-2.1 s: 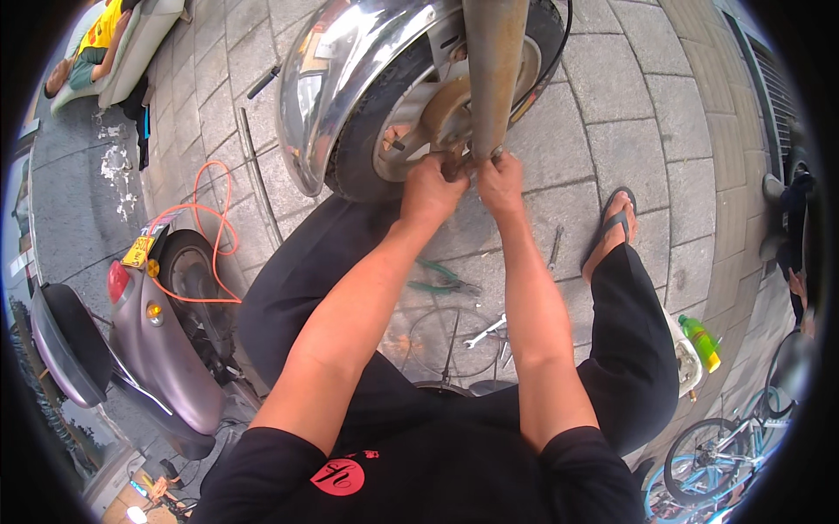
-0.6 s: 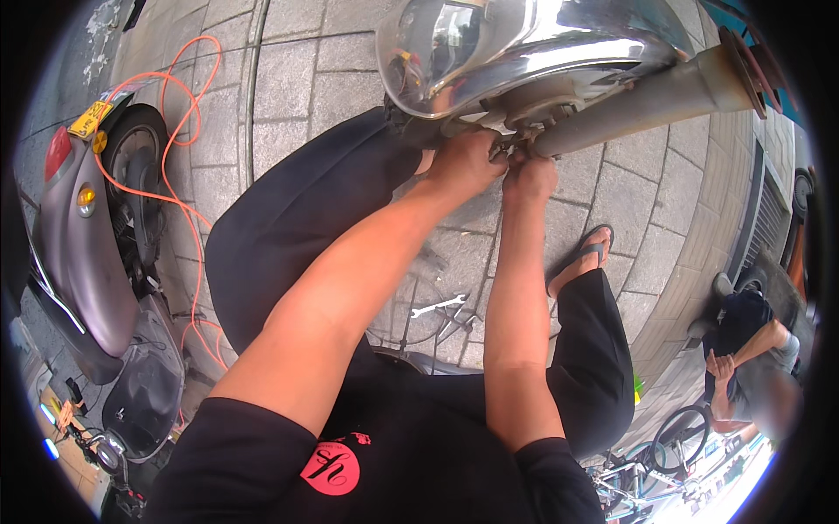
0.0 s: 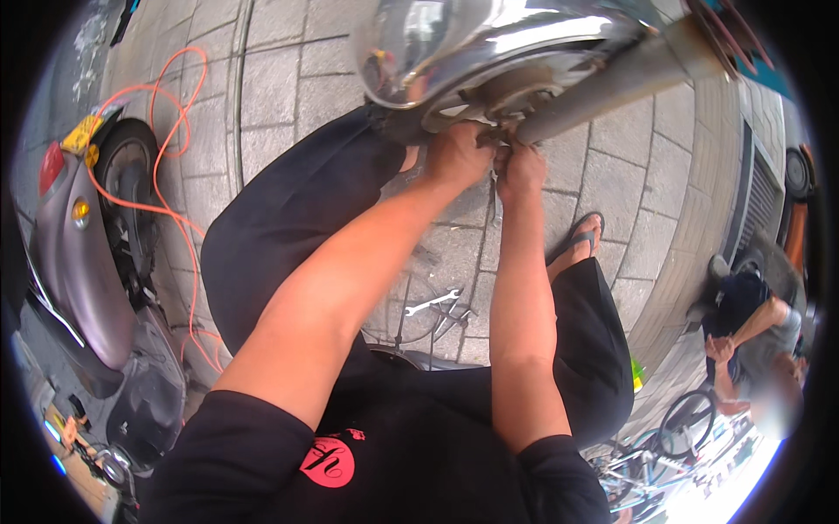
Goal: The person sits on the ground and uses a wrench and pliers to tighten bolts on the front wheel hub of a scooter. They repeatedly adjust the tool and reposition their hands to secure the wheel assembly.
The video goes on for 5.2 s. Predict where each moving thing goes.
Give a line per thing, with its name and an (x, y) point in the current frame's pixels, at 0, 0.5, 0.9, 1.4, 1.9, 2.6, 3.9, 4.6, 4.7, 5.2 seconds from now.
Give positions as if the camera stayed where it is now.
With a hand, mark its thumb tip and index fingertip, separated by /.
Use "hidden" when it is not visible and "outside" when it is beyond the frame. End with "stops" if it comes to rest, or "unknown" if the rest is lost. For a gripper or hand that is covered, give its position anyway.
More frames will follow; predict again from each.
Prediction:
small metal adjuster nut: (505, 149) (525, 222) (496, 271) (486, 300) (458, 286) (435, 252) (462, 123) stops
left hand: (491, 142)/(489, 131) (481, 123)/(461, 119) (466, 117)/(447, 116) (472, 114)/(456, 112) (473, 113)/(456, 107) (469, 117)/(459, 114) (464, 115)/(457, 116) stops
right hand: (509, 130)/(508, 127) (521, 225)/(516, 227) (489, 270)/(493, 272) (480, 303)/(481, 302) (452, 291)/(457, 291) (431, 248)/(429, 251) (459, 129)/(450, 112) (460, 126)/(457, 115) stops

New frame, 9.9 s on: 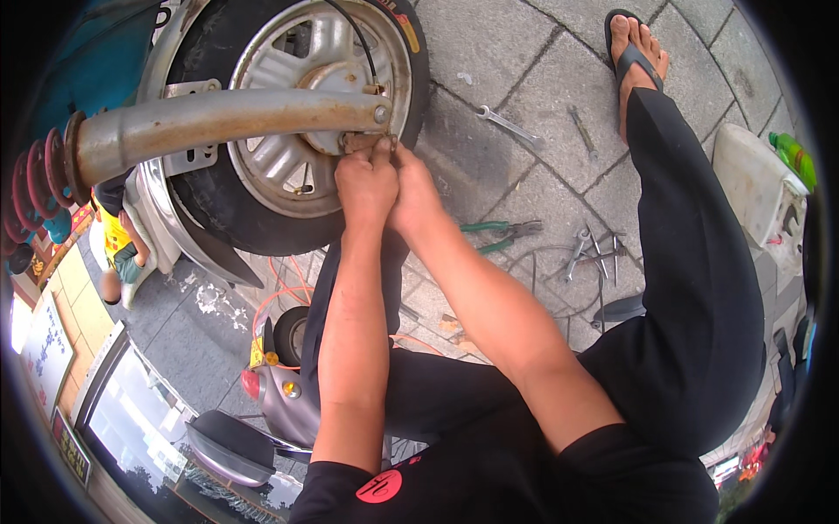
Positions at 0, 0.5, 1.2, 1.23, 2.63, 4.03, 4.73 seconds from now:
left hand: (383, 140)/(387, 148) (384, 140)/(386, 149) (386, 140)/(386, 149) (386, 140)/(386, 150) (414, 145)/(404, 140) (432, 121)/(427, 118) (431, 122)/(425, 124)
right hand: (393, 142)/(376, 140) (398, 138)/(380, 142) (402, 139)/(378, 140) (401, 140)/(378, 141) (431, 146)/(433, 169) (646, 72)/(692, 96) (543, 126)/(595, 125)

